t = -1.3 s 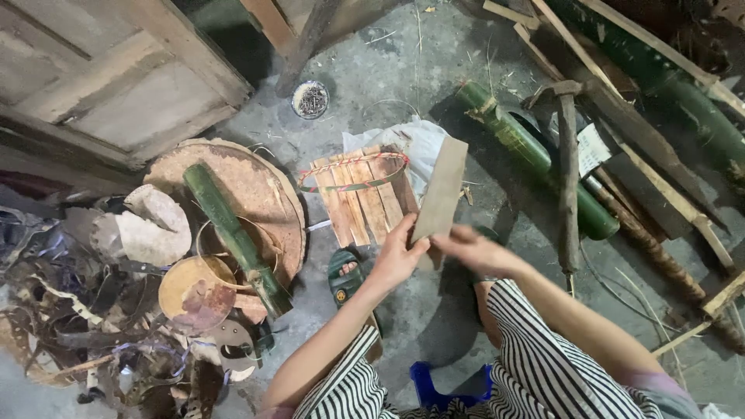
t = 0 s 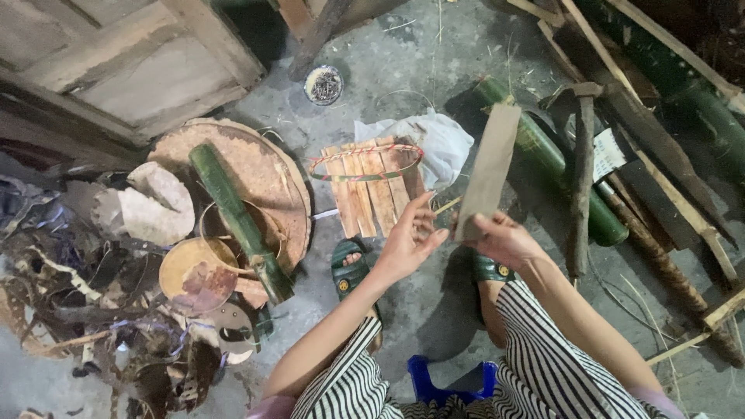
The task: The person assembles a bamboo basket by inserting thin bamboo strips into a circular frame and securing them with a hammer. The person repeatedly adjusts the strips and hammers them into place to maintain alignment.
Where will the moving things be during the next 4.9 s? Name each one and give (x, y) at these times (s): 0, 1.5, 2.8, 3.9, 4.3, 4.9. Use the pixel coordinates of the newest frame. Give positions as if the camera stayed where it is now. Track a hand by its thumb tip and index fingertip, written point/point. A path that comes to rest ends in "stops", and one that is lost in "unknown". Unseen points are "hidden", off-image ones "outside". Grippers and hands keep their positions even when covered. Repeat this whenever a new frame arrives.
flat grey-brown wooden slat: (488, 172) (488, 153) (440, 156) (417, 172) (409, 175) (415, 171)
bamboo hoop frame with red ties and wooden slats: (370, 184) (370, 184) (353, 169) (341, 170) (308, 152) (325, 161)
left hand: (444, 231)/(430, 194) (432, 239)/(436, 233) (351, 211)/(335, 207) (347, 221)/(338, 212) (341, 213)/(332, 202) (332, 219)/(321, 210)
right hand: (470, 211)/(467, 206) (486, 163)/(492, 167) (446, 177)/(447, 156) (416, 180)/(416, 163) (394, 182)/(402, 163) (416, 167)/(428, 157)

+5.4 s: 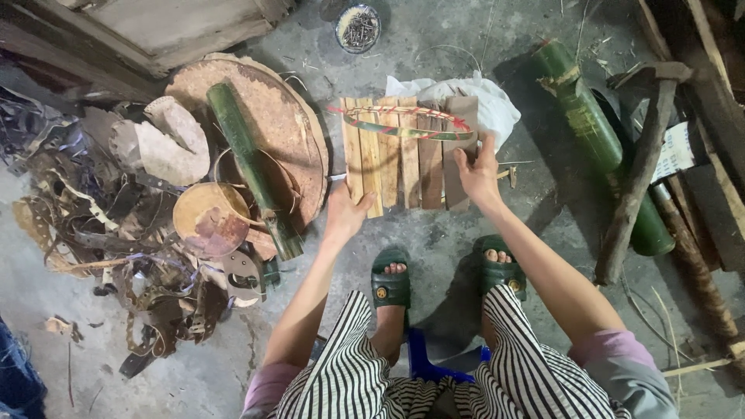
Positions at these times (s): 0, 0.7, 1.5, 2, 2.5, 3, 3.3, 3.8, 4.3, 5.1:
left hand: (372, 199)/(358, 192) (373, 199)/(358, 189) (377, 204)/(358, 189) (375, 202)/(359, 194) (372, 193)/(359, 198) (371, 193)/(357, 198) (374, 193)/(360, 189) (379, 193)/(358, 176) (375, 195)/(338, 181) (432, 209)/(434, 206)
right hand: (460, 152)/(476, 133) (456, 153)/(479, 110) (458, 134)/(469, 137) (463, 130)/(485, 109) (464, 130)/(451, 103) (463, 133)/(455, 105) (435, 127)/(446, 104) (440, 121)/(447, 112) stops

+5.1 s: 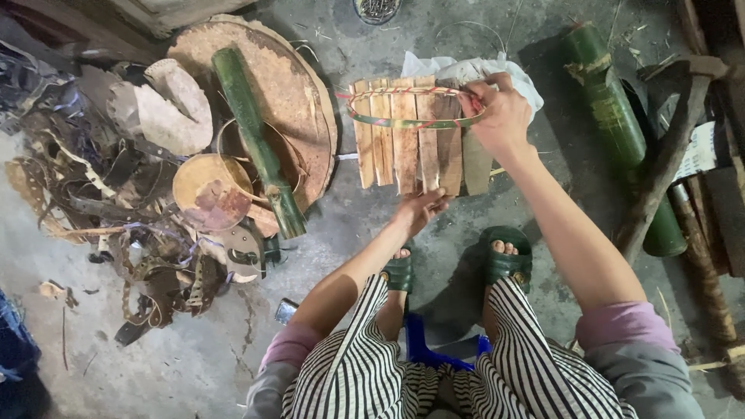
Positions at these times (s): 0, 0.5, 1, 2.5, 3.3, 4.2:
left hand: (442, 193)/(443, 189) (429, 191)/(432, 191) (432, 190)/(431, 189) (462, 200)/(462, 203) (463, 205)/(469, 198) (457, 191)/(466, 192)
right hand: (463, 95)/(466, 94) (462, 94)/(464, 91) (462, 94)/(464, 87) (457, 91)/(462, 81) (468, 95)/(461, 90) (457, 102)/(467, 70)

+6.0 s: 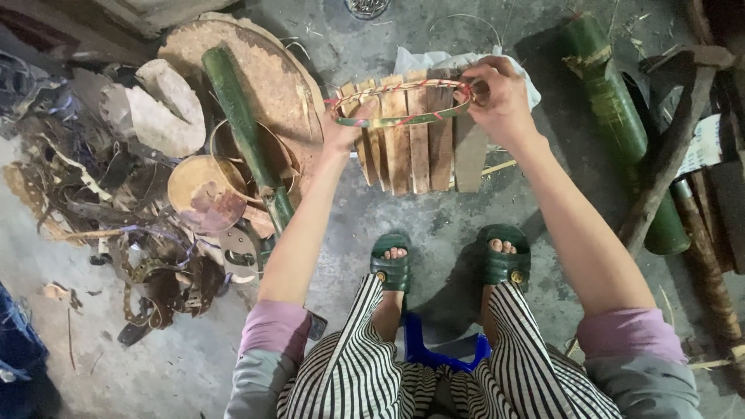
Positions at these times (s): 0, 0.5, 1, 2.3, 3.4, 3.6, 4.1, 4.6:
bamboo hoop frame with red ties and wooden slats: (400, 129) (406, 131) (403, 129) (419, 127) (415, 126) stops
left hand: (350, 103)/(359, 94) (391, 100)/(380, 111) (376, 98)/(372, 115) (389, 98)/(384, 92) (441, 213)/(446, 206) (448, 187)/(440, 191) (442, 181)/(429, 173) (441, 182)/(421, 173)
right hand: (458, 93)/(464, 76) (465, 96)/(469, 74) (475, 96)/(481, 63) (484, 83)/(481, 65) (480, 73)/(484, 66) (472, 89)/(480, 69) (474, 80)/(479, 67) (476, 90)/(478, 73)

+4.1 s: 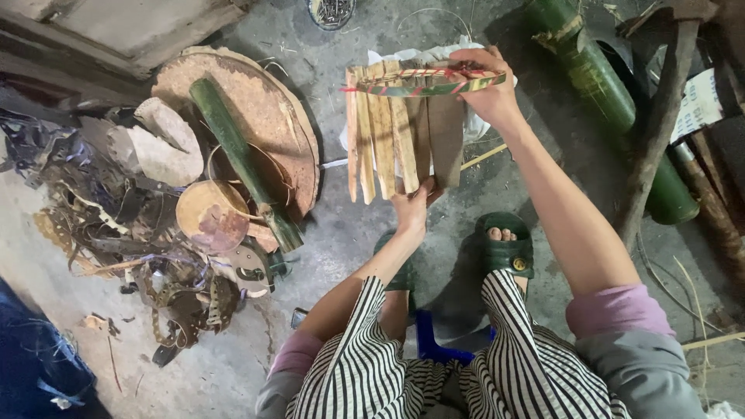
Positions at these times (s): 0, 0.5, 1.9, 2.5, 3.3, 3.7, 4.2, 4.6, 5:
left hand: (430, 179)/(418, 172) (429, 180)/(411, 172) (421, 185)/(412, 178) (420, 194)/(413, 191) (421, 192)/(416, 190) (424, 191)/(420, 184) (426, 188)/(422, 184) (417, 188)/(413, 184) (410, 184)/(411, 183)

